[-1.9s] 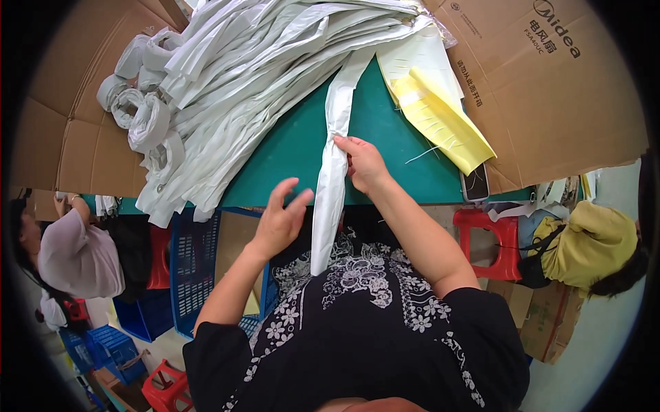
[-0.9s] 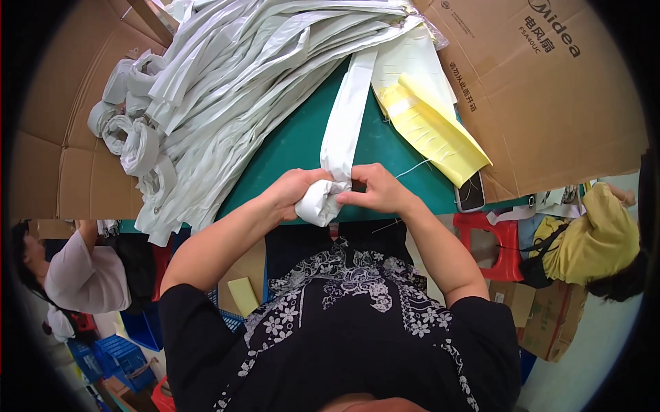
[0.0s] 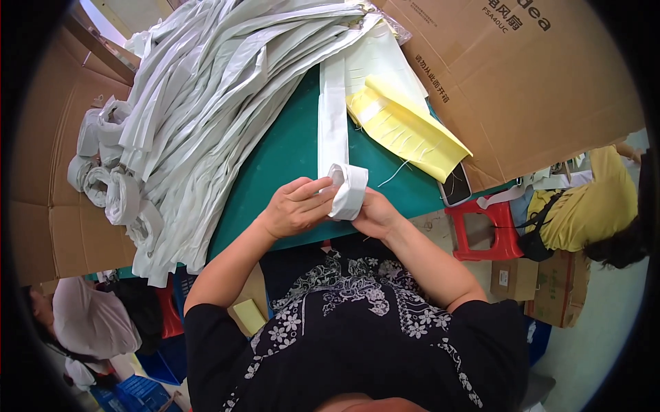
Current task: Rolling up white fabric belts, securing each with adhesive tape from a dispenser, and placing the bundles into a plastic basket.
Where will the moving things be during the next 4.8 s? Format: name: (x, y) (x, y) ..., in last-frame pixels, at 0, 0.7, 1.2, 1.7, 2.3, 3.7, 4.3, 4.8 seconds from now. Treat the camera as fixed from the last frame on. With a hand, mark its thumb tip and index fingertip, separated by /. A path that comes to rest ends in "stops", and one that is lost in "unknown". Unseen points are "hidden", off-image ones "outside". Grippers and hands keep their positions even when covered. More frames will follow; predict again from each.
white fabric belt: (345, 187) (336, 111) (334, 125) (322, 201) (331, 216) (435, 89) (424, 96) (423, 96)
strip of white adhesive tape: (369, 111) (369, 111) (369, 111) (369, 111) (369, 111) (387, 98) (396, 88) (401, 90)
left hand: (328, 212)/(332, 199) (330, 132)/(330, 117) (327, 133)/(328, 142) (312, 195)/(320, 197) (322, 224)/(322, 231) (380, 107)/(374, 103) (386, 95)/(382, 84) (397, 95)/(392, 92)
right hand: (347, 183)/(332, 178) (341, 124)/(332, 138) (342, 112)/(327, 108) (328, 199)/(323, 186) (340, 213)/(325, 187) (448, 103)/(437, 96) (436, 107)/(425, 101) (432, 107)/(422, 102)

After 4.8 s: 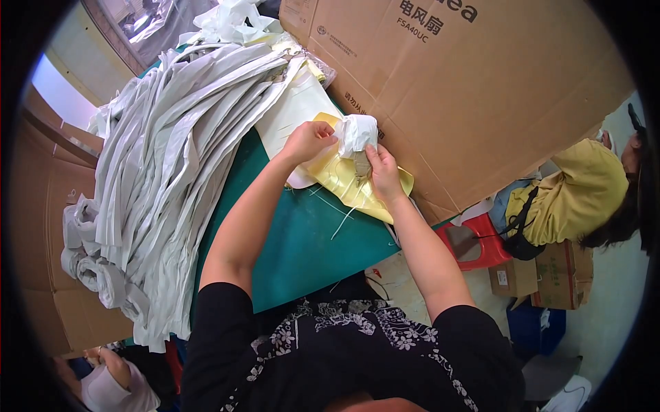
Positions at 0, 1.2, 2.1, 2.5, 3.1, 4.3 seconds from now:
white fabric belt: (358, 136) (249, 216) (238, 253) (235, 256) (230, 257) (276, 306)
strip of white adhesive tape: (338, 133) hidden (243, 261) (242, 262) (234, 260) hidden
left hand: (333, 141)/(328, 138) (263, 243)/(259, 254) (252, 263)/(239, 256) (253, 272)/(248, 251) (239, 289)/(247, 248) (264, 323)/(267, 315)
right hand: (370, 145)/(359, 143) (269, 244)/(265, 224) (253, 286)/(254, 275) (254, 287)/(251, 275) (251, 282)/(247, 269) (273, 291)/(280, 296)

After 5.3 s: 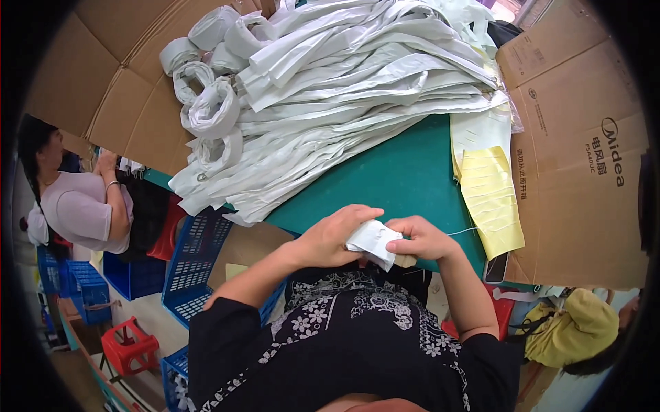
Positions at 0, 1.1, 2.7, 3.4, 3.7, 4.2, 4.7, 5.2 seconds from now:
white fabric belt: (375, 243) (388, 161) (247, 253) (251, 221) (251, 221) (251, 221) (238, 207) (241, 210)
rolled white belt: (219, 150) (218, 128) (238, 277) (256, 251) (258, 224) (264, 224) (240, 212) (238, 211)
left hand: (368, 254)/(379, 215) (241, 144)/(221, 147) (234, 278)/(240, 262) (254, 243)/(259, 241) (270, 224)/(268, 226) (266, 233)/(271, 237) (240, 214)/(247, 212) (259, 273)/(256, 274)
right hand: (388, 246)/(380, 242) (380, 196)/(384, 182) (234, 257)/(222, 252) (229, 215)/(216, 192) (252, 211)/(219, 183) (259, 216)/(227, 186) (227, 202)/(227, 171) (249, 204)/(221, 173)

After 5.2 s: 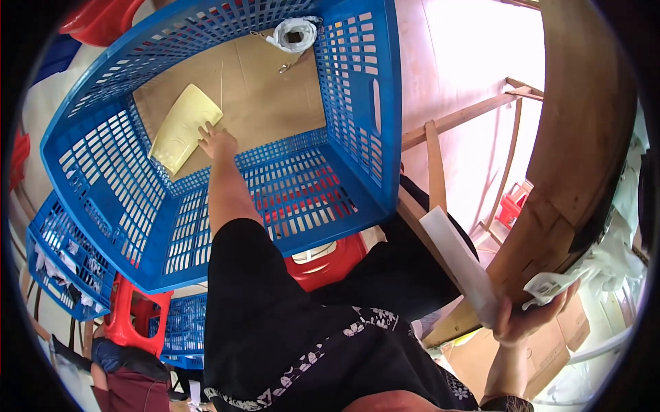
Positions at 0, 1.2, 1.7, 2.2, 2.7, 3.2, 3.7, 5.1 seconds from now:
folded yellow backing paper: (186, 128) hidden hidden hidden hidden (217, 286) stops
pair of rolled white belts: hidden hidden hidden hidden hidden hidden (295, 112) (297, 78)
pair of rolled white belts: hidden hidden hidden hidden hidden (587, 354) (560, 292) outside
left hand: (223, 135)/(215, 129) (496, 363)/(501, 353) unknown
right hand: (507, 300)/(566, 288) (594, 328)/(606, 320) unknown

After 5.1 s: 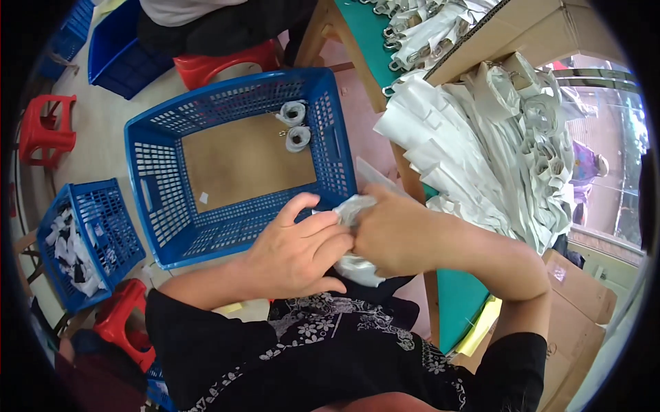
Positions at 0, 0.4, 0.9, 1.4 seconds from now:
pair of rolled white belts: (357, 239) (341, 285) (326, 272) (261, 139)
left hand: (338, 287)/(346, 242) (334, 311)/(334, 259) (317, 297)/(334, 265) (268, 149)/(264, 150)
right hand: (385, 263)/(382, 254) (353, 298)/(334, 295) (411, 202)/(415, 165) (420, 178)/(435, 122)

